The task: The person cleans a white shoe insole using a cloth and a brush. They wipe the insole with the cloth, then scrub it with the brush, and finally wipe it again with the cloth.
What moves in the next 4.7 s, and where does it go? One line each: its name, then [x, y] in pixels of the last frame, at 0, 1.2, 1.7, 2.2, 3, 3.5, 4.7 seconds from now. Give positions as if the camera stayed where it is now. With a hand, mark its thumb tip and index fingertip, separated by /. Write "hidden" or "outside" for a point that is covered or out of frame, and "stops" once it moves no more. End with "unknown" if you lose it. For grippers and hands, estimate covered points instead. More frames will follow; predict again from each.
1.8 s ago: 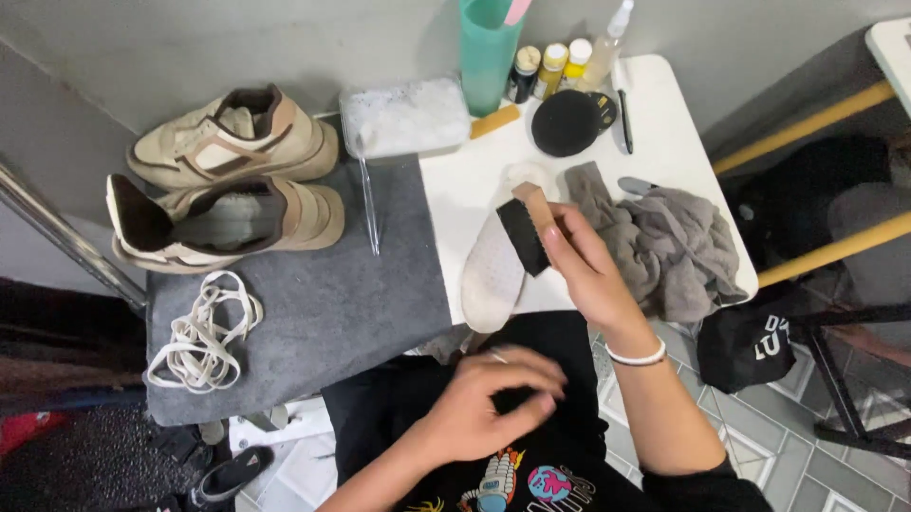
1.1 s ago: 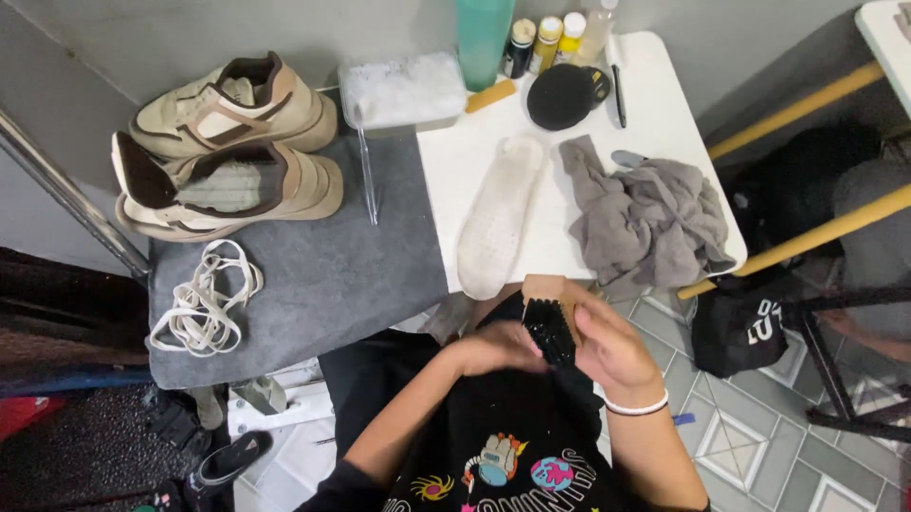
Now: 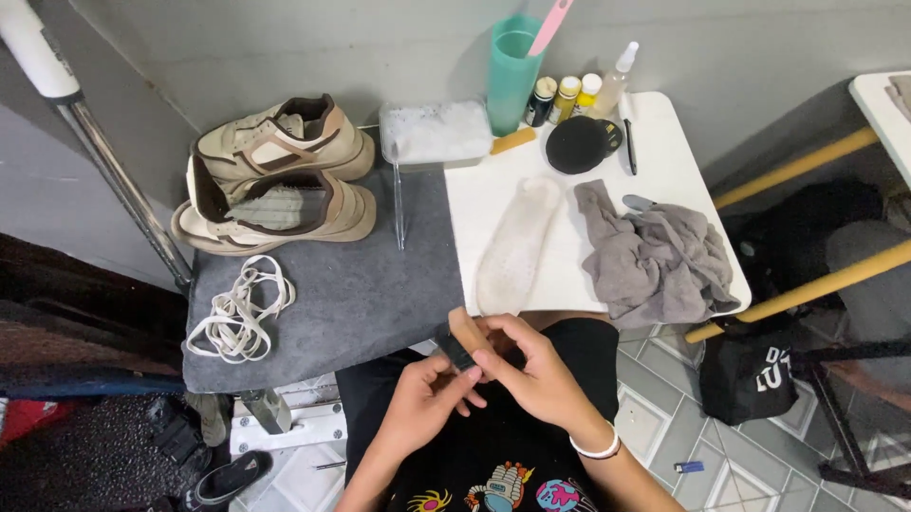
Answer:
wooden brush with black bristles: [461, 338] [384, 282] [374, 284] [336, 297] [321, 292] [451, 307] [539, 183]
left hand: [477, 373]/[485, 374] [394, 308]/[393, 326] [383, 312]/[377, 336] [342, 333]/[348, 320] [330, 319]/[310, 354] [458, 337]/[460, 330] [495, 298]/[471, 298]
right hand: [476, 355]/[470, 330] [443, 283]/[436, 236] [435, 281]/[428, 228] [406, 308]/[395, 260] [418, 387]/[406, 376] [492, 319]/[478, 277] [542, 201]/[550, 166]

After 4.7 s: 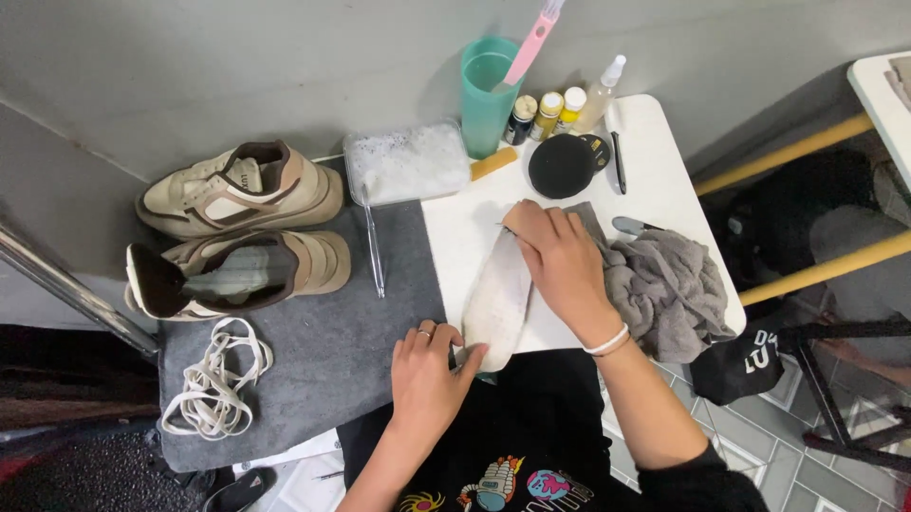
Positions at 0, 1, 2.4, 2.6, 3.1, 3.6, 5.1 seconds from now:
wooden brush with black bristles: [521, 222] [582, 262] [421, 310] stops
white shoe insole: [500, 299] [446, 283] [373, 318] [383, 322] [354, 331] [360, 340] [386, 344]
round black sponge pad: [562, 165] [562, 165] [562, 165] [562, 165] [551, 172] [549, 265] [599, 154]
left hand: [482, 347]/[457, 348] [427, 325]/[417, 306] [370, 373]/[353, 347] [378, 376]/[359, 347] [362, 386]/[342, 357] [365, 390]/[345, 360] [377, 392]/[359, 360]
right hand: [525, 241]/[533, 204] [588, 254]/[583, 223] [584, 269]/[584, 245] [583, 208]/[609, 182] [558, 187]/[563, 161] [566, 281]/[559, 258] [629, 149]/[626, 144]

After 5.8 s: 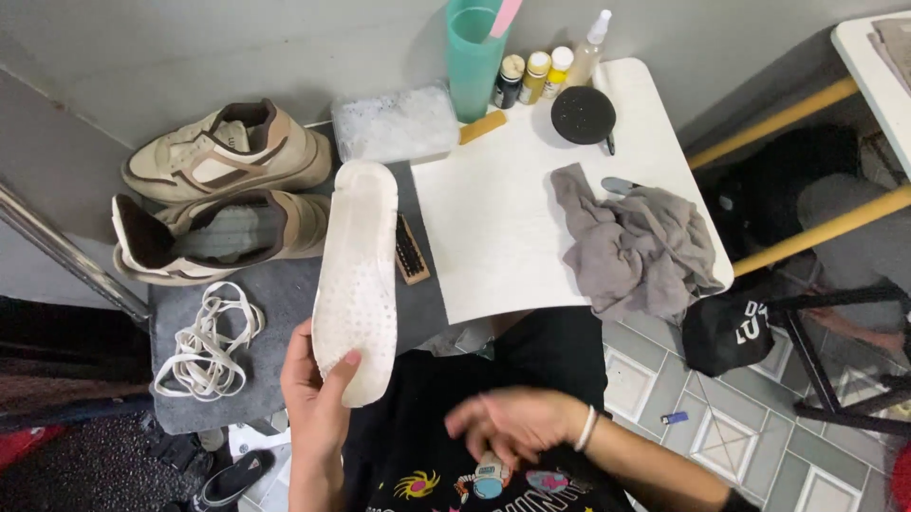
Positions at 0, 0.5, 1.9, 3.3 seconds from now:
white shoe insole: [356, 282] [394, 294] [426, 278] [434, 261]
left hand: [355, 350]/[337, 322] [382, 361]/[370, 332] [394, 329]/[388, 307] [447, 294]/[448, 281]
right hand: [485, 398]/[451, 433] [487, 338]/[479, 336] [508, 414]/[504, 416] [490, 325]/[532, 283]

